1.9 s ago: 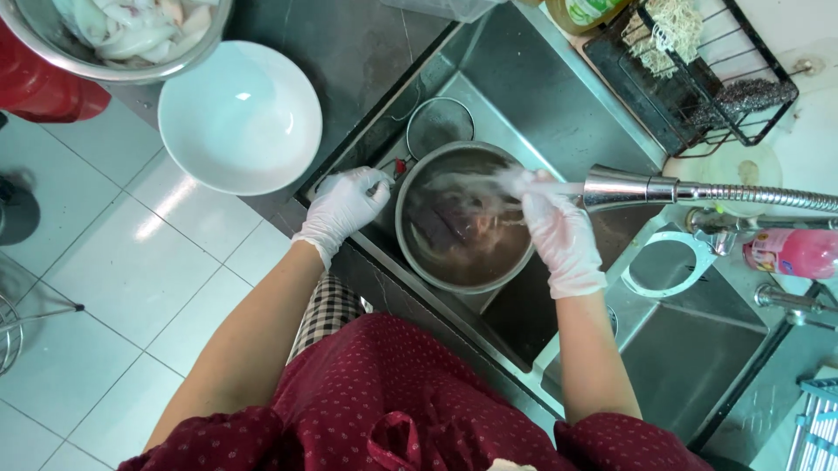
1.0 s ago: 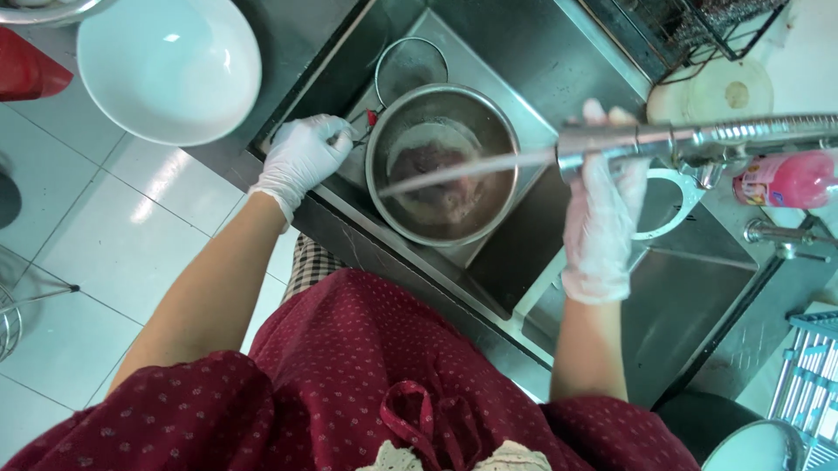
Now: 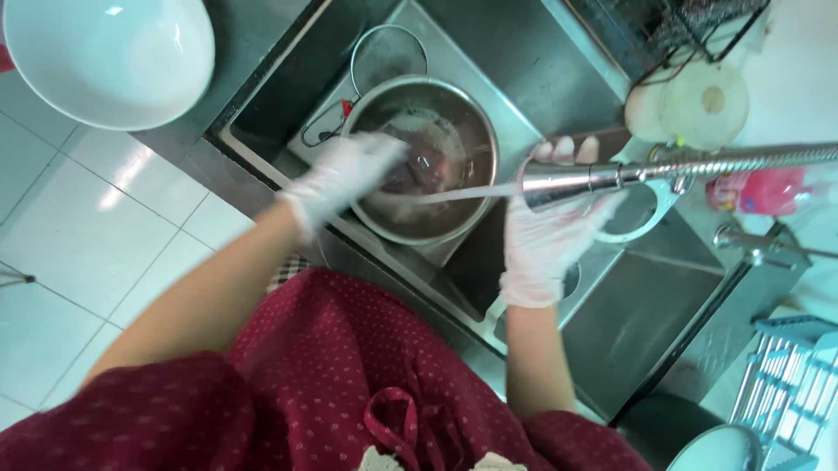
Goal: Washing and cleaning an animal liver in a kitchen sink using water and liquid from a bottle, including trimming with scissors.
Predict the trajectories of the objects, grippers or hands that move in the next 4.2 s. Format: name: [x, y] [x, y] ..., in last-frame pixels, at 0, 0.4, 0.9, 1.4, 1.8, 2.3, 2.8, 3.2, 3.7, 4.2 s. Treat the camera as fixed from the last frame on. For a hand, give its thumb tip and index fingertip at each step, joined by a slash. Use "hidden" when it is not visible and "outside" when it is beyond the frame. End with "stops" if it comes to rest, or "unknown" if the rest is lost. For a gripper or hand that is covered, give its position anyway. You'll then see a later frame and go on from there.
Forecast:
raw animal liver: [416, 167] [416, 167] [416, 167] [416, 167] [416, 167] [394, 143] [393, 133] [426, 84] [460, 127] [476, 79]
chrome flexible faucet spout: [571, 182] [580, 178] [580, 178] [583, 157] [592, 88] stops
left hand: [398, 148]/[405, 155] [458, 164]/[465, 166] [466, 177]/[460, 178] [428, 181]/[426, 178] [327, 135]/[330, 115] [318, 134]/[324, 113] [321, 131]/[329, 114] [412, 109]/[433, 132] [446, 53]/[467, 67] [448, 40]/[482, 48]
right hand: [609, 180]/[589, 139] [464, 168]/[460, 162] [435, 179]/[445, 163] [516, 175]/[516, 156] [464, 103]/[461, 106] [380, 188]/[391, 139] [411, 129]/[409, 133] [458, 69]/[444, 76] [478, 146]/[484, 112] [508, 61]/[500, 60]

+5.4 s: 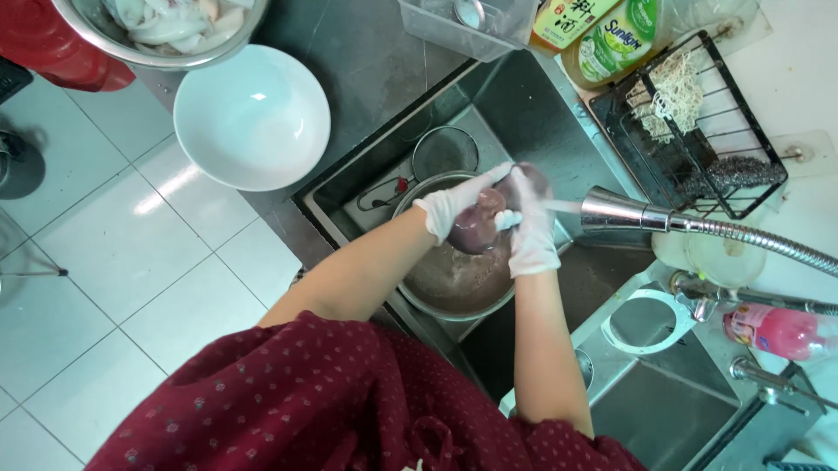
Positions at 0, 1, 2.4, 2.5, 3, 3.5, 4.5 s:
raw animal liver: [487, 212] [494, 194] [493, 207] [500, 202] [524, 230] [532, 186] [515, 207]
chrome flexible faucet spout: [623, 212] [623, 212] [623, 212] [623, 212] [623, 212] [623, 212] [609, 203]
left hand: [509, 167]/[518, 195] [484, 160]/[499, 173] [498, 174]/[508, 179] [505, 172]/[516, 178] [522, 154]/[533, 151] [529, 180]/[530, 174] [522, 221]/[517, 211]
right hand: [521, 170]/[519, 167] [517, 173]/[501, 173] [484, 198]/[498, 164] [484, 208]/[510, 169] [523, 252]/[537, 227] [538, 159]/[537, 158] [558, 217]/[568, 207]

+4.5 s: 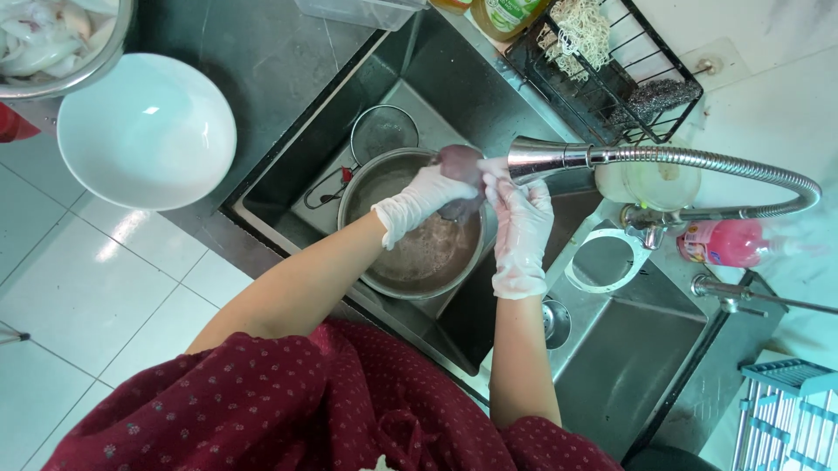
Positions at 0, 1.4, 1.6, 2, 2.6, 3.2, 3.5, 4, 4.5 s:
raw animal liver: [460, 179] [420, 220] [435, 226] [418, 194] [427, 207] [379, 169] [292, 119] [169, 136] [162, 139]
chrome flexible faucet spout: [550, 157] [534, 195] stops
left hand: [474, 192]/[469, 183] [420, 236]/[414, 226] [398, 230]/[397, 240] [434, 186]/[446, 197] [424, 183]/[434, 183] [389, 175]/[387, 176] [290, 112]/[285, 120] [165, 118]/[155, 109] [151, 108]/[167, 105]
right hand: [503, 182]/[511, 169] [445, 192]/[440, 184] [455, 185]/[444, 180] [431, 235]/[422, 225] [466, 226]/[461, 213] [462, 229]/[456, 218] [453, 227]/[446, 215] [447, 221]/[440, 214] [467, 217]/[467, 210]

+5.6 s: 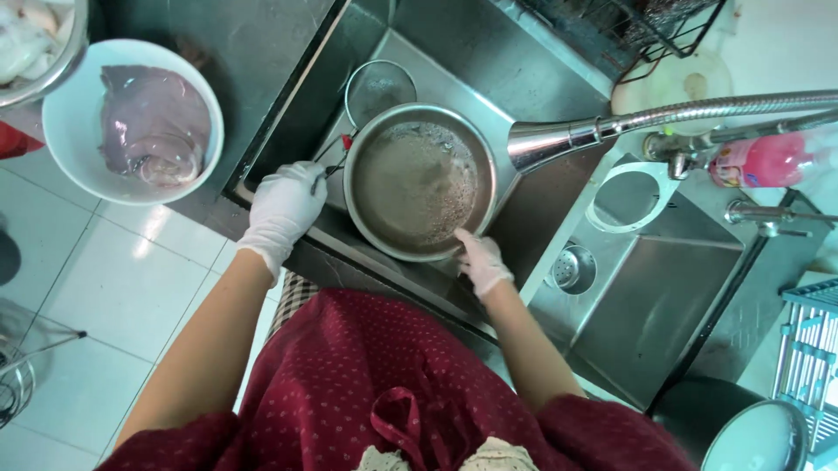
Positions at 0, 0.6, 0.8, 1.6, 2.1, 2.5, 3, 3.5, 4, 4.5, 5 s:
stainless steel pot: [420, 182] [459, 185] [479, 179] [507, 127] [428, 181] [428, 181] [428, 181] [428, 181] [435, 162] [435, 129] [438, 155]
right hand: [461, 227]/[462, 233] [515, 196]/[518, 200] [529, 191]/[533, 194] [546, 168]/[545, 173] [552, 193]/[560, 187] [635, 157]/[660, 142] [458, 130]/[450, 131] [480, 191]/[501, 181] [481, 221]/[484, 222] [469, 210]/[474, 213] [478, 221]/[485, 220]

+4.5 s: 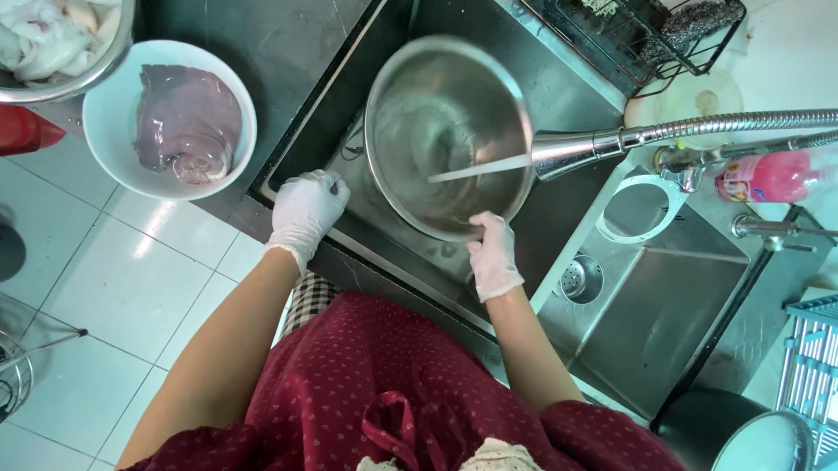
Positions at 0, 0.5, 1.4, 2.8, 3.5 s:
stainless steel pot: [449, 139] [449, 164] [440, 102] [437, 191] [437, 191]
right hand: [478, 219]/[482, 222] [486, 230]/[492, 229] [432, 198]/[428, 207] [467, 167]/[460, 155] [746, 190]/[730, 172]

